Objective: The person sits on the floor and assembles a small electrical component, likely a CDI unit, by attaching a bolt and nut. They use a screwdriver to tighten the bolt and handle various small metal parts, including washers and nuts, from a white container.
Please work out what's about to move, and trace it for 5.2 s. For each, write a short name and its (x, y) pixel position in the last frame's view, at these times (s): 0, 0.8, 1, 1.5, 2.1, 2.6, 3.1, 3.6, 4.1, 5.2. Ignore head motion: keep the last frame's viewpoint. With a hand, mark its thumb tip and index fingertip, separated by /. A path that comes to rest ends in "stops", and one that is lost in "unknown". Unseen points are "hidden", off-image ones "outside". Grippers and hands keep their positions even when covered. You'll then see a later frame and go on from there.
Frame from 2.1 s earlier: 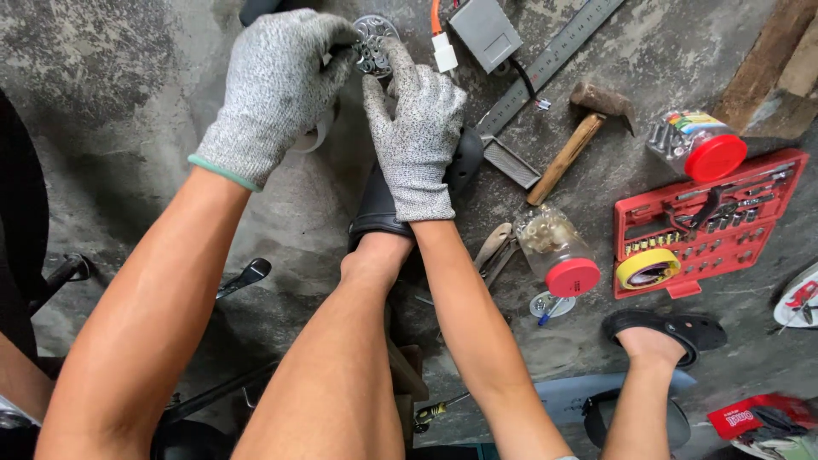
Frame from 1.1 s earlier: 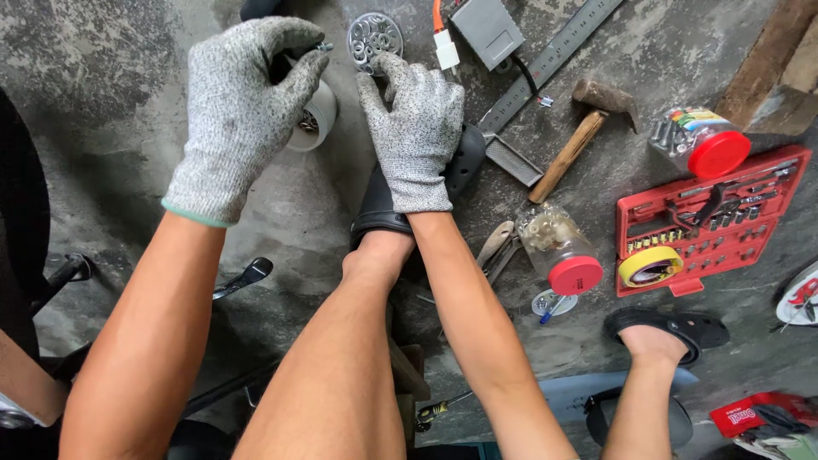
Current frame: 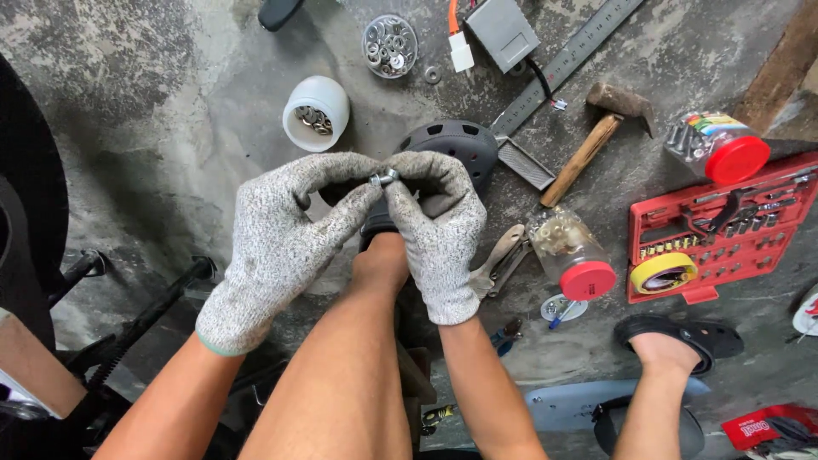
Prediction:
small silver bolt: (382, 178) (387, 196) (374, 186) (348, 165) (353, 180) (354, 181) (355, 182) hidden hidden (344, 88)
grey finned electrical module with wires: (501, 32) (501, 32) (501, 32) (502, 44) (512, 53) stops
left hand: (372, 193)/(372, 162) (381, 213)/(379, 180) (373, 200)/(372, 173) (350, 177)/(345, 154) (352, 196)/(345, 168) (349, 192)/(349, 166) (349, 194)/(350, 169) (382, 91)/(384, 68) (372, 68)/(380, 45) (335, 95)/(331, 72)
right hand: (390, 185)/(404, 164) (399, 220)/(407, 189) (405, 210)/(404, 179) (482, 76)/(537, 15) (400, 122)/(413, 105) (384, 87)/(397, 82) (384, 90)/(393, 85) (413, 144)/(427, 138) (420, 130)/(438, 95) (394, 68)/(405, 58)

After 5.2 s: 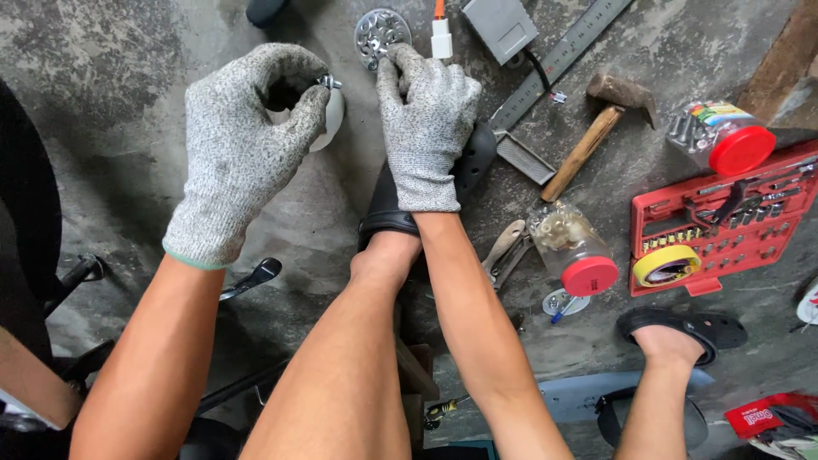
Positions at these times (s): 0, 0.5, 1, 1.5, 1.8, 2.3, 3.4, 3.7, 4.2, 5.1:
small silver bolt: (329, 83) (366, 142) (377, 158) (379, 173) (378, 191) (389, 241) (431, 201) (440, 198) (441, 197) (444, 191)
left hand: (320, 90)/(315, 68) (360, 157)/(350, 140) (367, 182)/(361, 151) (363, 187)/(358, 154) (365, 198)/(375, 181) (385, 239)/(406, 221) (366, 73)/(369, 56) (348, 66)/(360, 47) (333, 75)/(340, 60) (341, 98)/(349, 81)
right hand: (381, 63)/(392, 52) (396, 139)/(390, 122) (399, 165)/(398, 147) (383, 193)/(408, 139) (380, 209)/(413, 174) (390, 254)/(406, 221) (426, 213)/(446, 196) (431, 207)/(452, 191) (434, 207)/(451, 192) (438, 201)/(454, 185)

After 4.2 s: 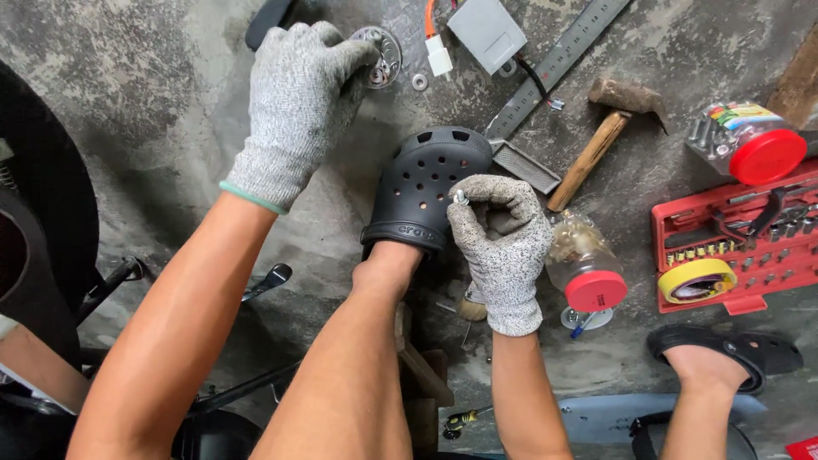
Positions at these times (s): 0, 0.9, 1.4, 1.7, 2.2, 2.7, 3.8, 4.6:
left hand: (358, 74)/(365, 59) (364, 97)/(372, 80) (364, 96)/(376, 63) (364, 98)/(378, 52) (373, 113)/(388, 51) (371, 106)/(374, 52) (364, 111)/(386, 53) (361, 113)/(378, 55)

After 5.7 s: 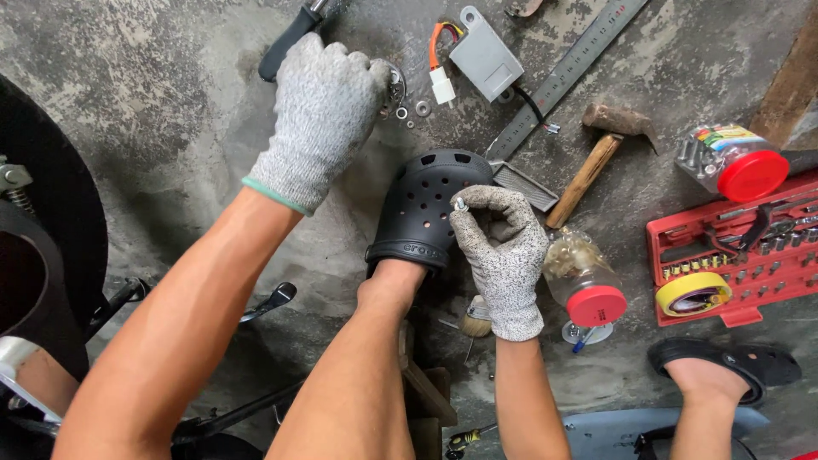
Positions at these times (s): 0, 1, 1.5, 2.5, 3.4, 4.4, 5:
small silver bolt: (459, 204) (469, 199) (456, 140) (447, 130) (441, 129) (385, 248) (377, 237)
left hand: (368, 85)/(368, 82) (369, 83)/(364, 77) (431, 42)/(420, 32) (436, 35)/(423, 37) (421, 42)/(428, 35) (327, 112)/(324, 97) (331, 103)/(326, 90)
right hand: (454, 215)/(470, 200) (462, 211)/(477, 191) (453, 149)/(464, 138) (447, 140)/(456, 124) (441, 141)/(451, 123) (381, 255)/(390, 241) (373, 242)/(382, 233)

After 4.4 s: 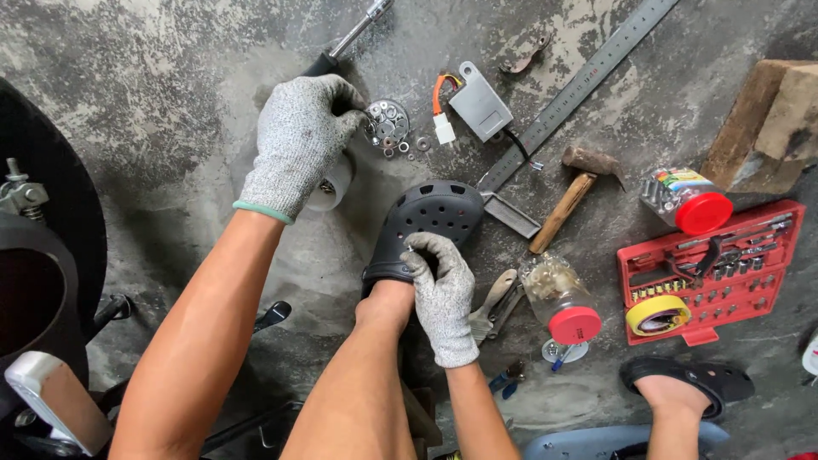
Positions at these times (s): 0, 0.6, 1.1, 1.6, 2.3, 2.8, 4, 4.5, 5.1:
small silver bolt: (409, 249) (402, 238) (401, 227) (404, 229) (406, 228) (405, 226) (461, 343) outside outside
small silver washer: (366, 112) (371, 108) (387, 110) (392, 109) (393, 107) (393, 108) hidden hidden hidden
left hand: (360, 117)/(357, 103) (364, 109)/(359, 96) (382, 114)/(372, 103) (384, 116)/(375, 105) (384, 115)/(376, 107) (383, 119)/(376, 108) (437, 326)/(446, 322) outside outside
right hand: (405, 256)/(413, 242) (398, 242)/(407, 235) (395, 236)/(407, 224) (392, 239)/(412, 223) (393, 238)/(412, 221) (398, 236)/(411, 220) (455, 357)/(468, 330) outside outside

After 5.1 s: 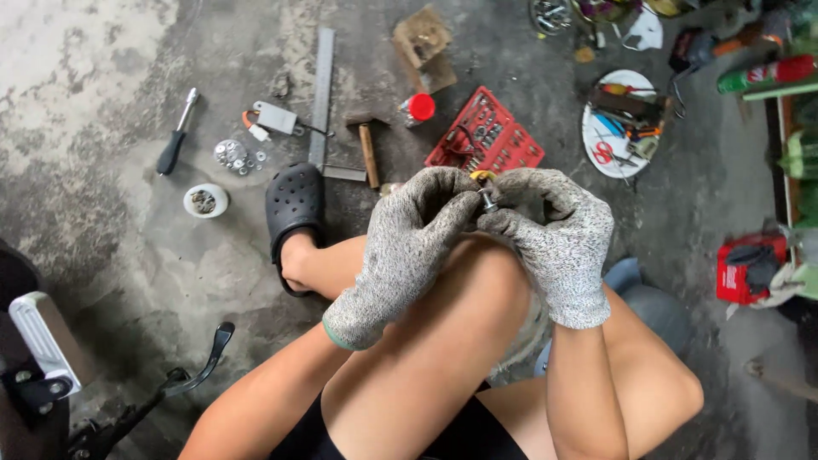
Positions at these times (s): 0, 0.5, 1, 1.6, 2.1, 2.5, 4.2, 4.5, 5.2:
small silver bolt: (488, 201) (532, 244) (561, 304) (580, 329) (593, 359) (634, 400) hidden hidden hidden
grey finned electrical module with wires: (276, 119) (276, 119) (276, 119) (276, 119) (276, 119) (276, 119) (294, 95) (292, 95) (499, 240)
left hand: (470, 200)/(472, 189) (504, 249)/(519, 230) (523, 272)/(529, 255) (582, 339)/(601, 317) (589, 365)/(599, 349) (620, 403)/(622, 392) unknown
right hand: (484, 214)/(503, 185) (524, 253)/(547, 228) (562, 315)/(569, 291) (555, 332)/(576, 314) (561, 353)/(605, 324) (605, 405)/(655, 386) (302, 123)/(302, 86) (299, 121)/(303, 87) (452, 278)/(481, 210)

